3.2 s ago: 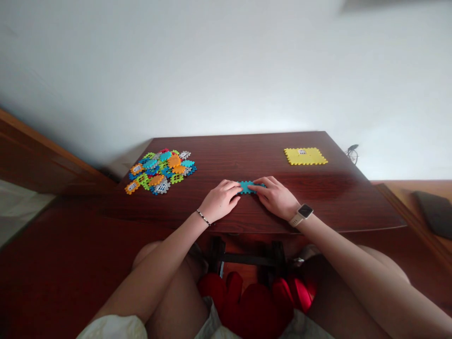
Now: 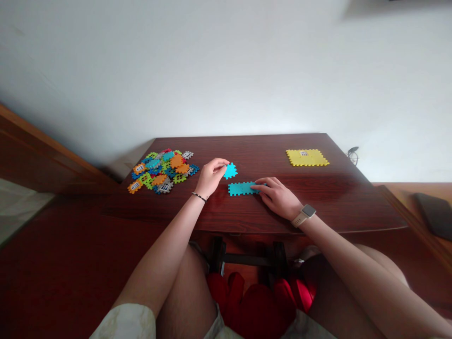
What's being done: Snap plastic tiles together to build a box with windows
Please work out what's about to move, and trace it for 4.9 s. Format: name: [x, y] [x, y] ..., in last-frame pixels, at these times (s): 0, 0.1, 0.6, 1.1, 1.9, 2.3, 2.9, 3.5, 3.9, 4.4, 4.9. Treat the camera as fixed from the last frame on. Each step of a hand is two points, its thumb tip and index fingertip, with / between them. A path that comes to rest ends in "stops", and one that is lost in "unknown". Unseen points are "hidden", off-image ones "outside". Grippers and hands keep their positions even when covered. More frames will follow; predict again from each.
teal square tile: [230, 170] [231, 172] [235, 177] stops
left hand: [227, 168]/[229, 165] [227, 170]/[230, 167] [232, 174]/[235, 172] [233, 177]/[235, 174] [232, 178]/[233, 175] [232, 178]/[234, 176] [232, 180]/[234, 176] [240, 200]/[239, 177] [240, 200]/[240, 177] stops

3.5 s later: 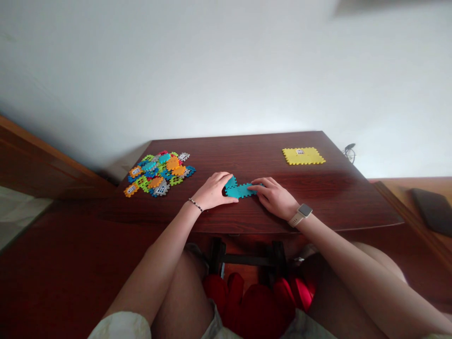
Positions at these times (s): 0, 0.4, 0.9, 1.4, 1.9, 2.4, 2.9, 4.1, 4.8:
left hand: [237, 201]/[236, 177] [237, 200]/[237, 178] [236, 199]/[236, 179] [236, 199]/[237, 181] [236, 198]/[237, 186] [235, 199]/[234, 187] [234, 199]/[235, 195] [229, 195]/[233, 197] [160, 170]/[155, 165]

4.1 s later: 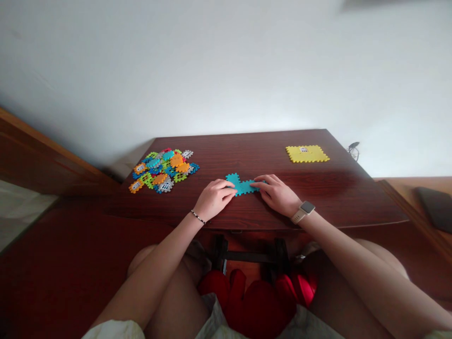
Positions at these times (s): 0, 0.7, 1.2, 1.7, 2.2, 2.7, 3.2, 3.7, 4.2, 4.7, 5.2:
teal square tile: [153, 163] [156, 163] [158, 161] [167, 155] [200, 157] [221, 157] [231, 160] [237, 165] [243, 174] stops
left hand: [233, 192]/[237, 194] [165, 166]/[159, 161] [167, 167]/[165, 167] [171, 162]/[170, 158] [200, 166]/[197, 154] [217, 163]/[216, 156] [233, 166]/[227, 168] [237, 167]/[231, 175] [241, 173]/[240, 168] stops

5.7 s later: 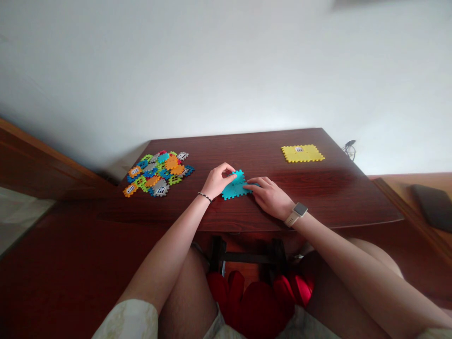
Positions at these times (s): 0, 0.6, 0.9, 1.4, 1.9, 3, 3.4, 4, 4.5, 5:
left hand: [236, 176]/[234, 174] [237, 175]/[235, 174] [236, 176]/[235, 174] [240, 188]/[238, 173] [243, 197]/[242, 174] [242, 197]/[239, 168] [242, 197]/[238, 168] [242, 194]/[238, 169] stops

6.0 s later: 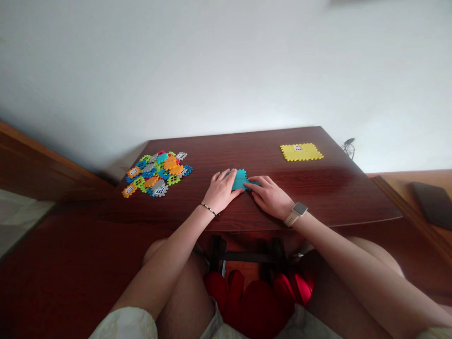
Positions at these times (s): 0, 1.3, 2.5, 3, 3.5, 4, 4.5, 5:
long teal tile strip: [242, 186] [245, 186] [243, 187] [247, 190] [251, 192] stops
teal square tile: hidden [228, 174] [229, 177] [233, 180] stops
left hand: [243, 189]/[239, 170] [243, 189]/[245, 184] [222, 191]/[223, 178] [226, 190]/[226, 182] [229, 193]/[229, 184] [231, 190]/[229, 185] [231, 190]/[229, 185] [222, 176]/[223, 175]
right hand: [254, 192]/[241, 185] [254, 192]/[240, 183] [256, 191]/[252, 179] [257, 184]/[251, 180] [259, 197]/[253, 182] stops

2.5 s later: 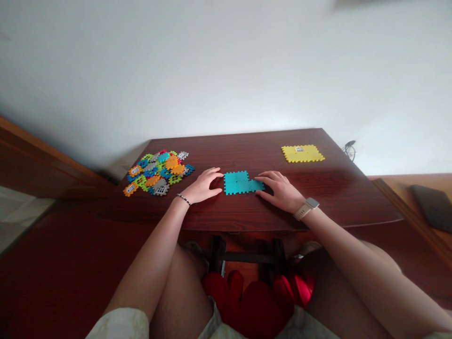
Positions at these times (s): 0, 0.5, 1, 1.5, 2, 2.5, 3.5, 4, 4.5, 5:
long teal tile strip: [244, 187] [248, 191] stops
teal square tile: [164, 157] [164, 157] [164, 157] [164, 157] [164, 157] [164, 157] [164, 156] [168, 158] [173, 158] [181, 155]
left hand: [222, 191]/[224, 178] [227, 190]/[227, 182] [230, 193]/[230, 184] [231, 191]/[230, 185] [231, 190]/[230, 185] [223, 176]/[224, 175] [179, 159]/[174, 159] [183, 162]/[177, 162] [178, 162]/[171, 157] [185, 162]/[184, 159]

